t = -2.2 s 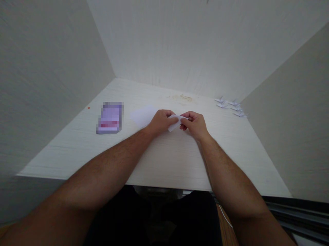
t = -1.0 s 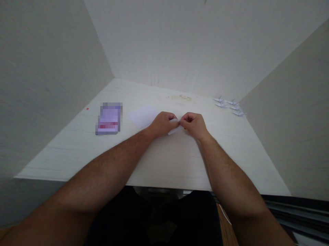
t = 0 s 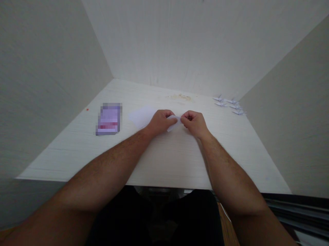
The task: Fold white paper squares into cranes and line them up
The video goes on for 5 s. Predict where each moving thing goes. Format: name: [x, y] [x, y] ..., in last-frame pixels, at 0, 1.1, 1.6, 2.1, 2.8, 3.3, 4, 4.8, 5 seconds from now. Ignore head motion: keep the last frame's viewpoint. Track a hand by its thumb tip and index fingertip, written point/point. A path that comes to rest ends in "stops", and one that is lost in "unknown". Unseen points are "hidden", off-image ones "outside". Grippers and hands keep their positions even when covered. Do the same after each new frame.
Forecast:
partly folded white paper: [175, 122] [176, 125] [176, 126] [173, 119] [174, 129] [178, 120] [177, 120] [180, 115] [182, 114]
left hand: [176, 120]/[175, 122] [175, 118]/[175, 119] [175, 120]/[175, 122] [171, 114]/[170, 116] [176, 119]/[176, 121] [175, 116]/[175, 116] [173, 115]/[172, 117] [176, 117]/[177, 115] [176, 116]/[175, 117]
right hand: [181, 119]/[183, 121] [184, 120]/[184, 122] [183, 122]/[183, 124] [190, 114]/[191, 117] [182, 118]/[184, 122] [186, 114]/[187, 118] [187, 117]/[188, 119] [180, 117]/[178, 119] [182, 116]/[181, 119]

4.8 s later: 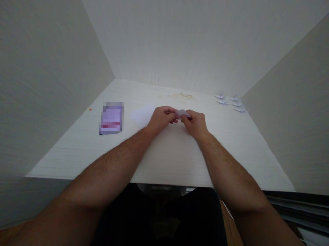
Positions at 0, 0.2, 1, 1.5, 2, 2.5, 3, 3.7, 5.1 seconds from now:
partly folded white paper: [181, 113] [183, 113] [182, 119] [179, 121] [178, 121] [177, 121] [177, 119] [180, 118] [175, 118]

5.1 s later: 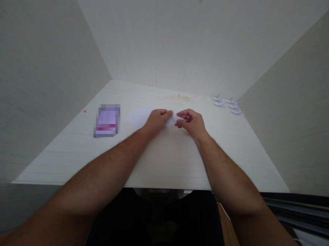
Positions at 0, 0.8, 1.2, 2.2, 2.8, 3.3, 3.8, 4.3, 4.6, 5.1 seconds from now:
left hand: [174, 112]/[171, 119] [174, 114]/[173, 119] [175, 113]/[173, 119] [175, 117]/[173, 121] [178, 123]/[175, 127] [179, 125]/[175, 129] [179, 124]/[175, 128] [177, 123]/[174, 126] [176, 122]/[174, 125] [175, 121]/[173, 124]
right hand: [176, 121]/[178, 116] [178, 118]/[177, 115] [177, 119]/[177, 115] [178, 118]/[177, 116] [178, 119]/[178, 121] [179, 120]/[180, 122] stops

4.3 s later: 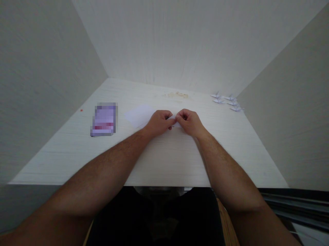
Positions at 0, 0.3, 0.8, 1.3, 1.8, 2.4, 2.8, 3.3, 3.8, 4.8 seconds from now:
left hand: [176, 121]/[173, 124] [175, 120]/[172, 123] [173, 119]/[171, 122] [172, 115]/[168, 118] [172, 113]/[169, 117] [172, 114]/[168, 115] [174, 118]/[171, 119] [175, 116]/[172, 118] [174, 118]/[172, 120] [170, 113]/[168, 116]
right hand: [177, 117]/[178, 120] [177, 118]/[179, 121] [177, 120]/[177, 122] [177, 116]/[178, 120] [178, 116]/[178, 119] [180, 116]/[181, 119] [177, 117]/[177, 119] [177, 116]/[177, 119] [177, 116]/[178, 119] [183, 115]/[183, 117]

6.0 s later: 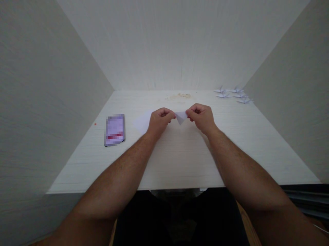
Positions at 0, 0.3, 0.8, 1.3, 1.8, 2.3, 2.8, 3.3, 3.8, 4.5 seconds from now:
right hand: [186, 111]/[189, 115] [183, 116]/[183, 118] [190, 113]/[190, 115] [180, 115]/[180, 116] [180, 115]/[180, 117] [180, 115]/[181, 117] [178, 117]/[180, 117] [175, 120]/[177, 119] [175, 118]/[177, 115] [175, 118]/[177, 116]

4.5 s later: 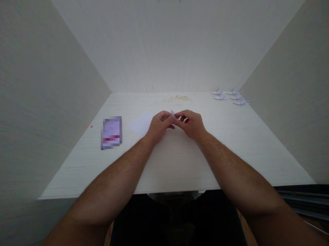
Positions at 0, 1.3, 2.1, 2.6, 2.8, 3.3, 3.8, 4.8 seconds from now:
partly folded white paper: [173, 117] [171, 115] [171, 114] [173, 115] [172, 116] [173, 115] [176, 116] [182, 119]
left hand: [176, 117]/[173, 119] [172, 115]/[172, 113] [173, 113]/[172, 112] [177, 117]/[174, 114] [177, 117]/[173, 114] [177, 118]/[174, 115] [176, 116]/[175, 114] [177, 121]/[179, 116]
right hand: [172, 120]/[174, 118] [176, 118]/[176, 117] [177, 117]/[176, 117] [176, 117]/[176, 117] [175, 118]/[176, 118] [176, 118]/[174, 118] [179, 118]/[177, 118] [179, 120]/[178, 120]

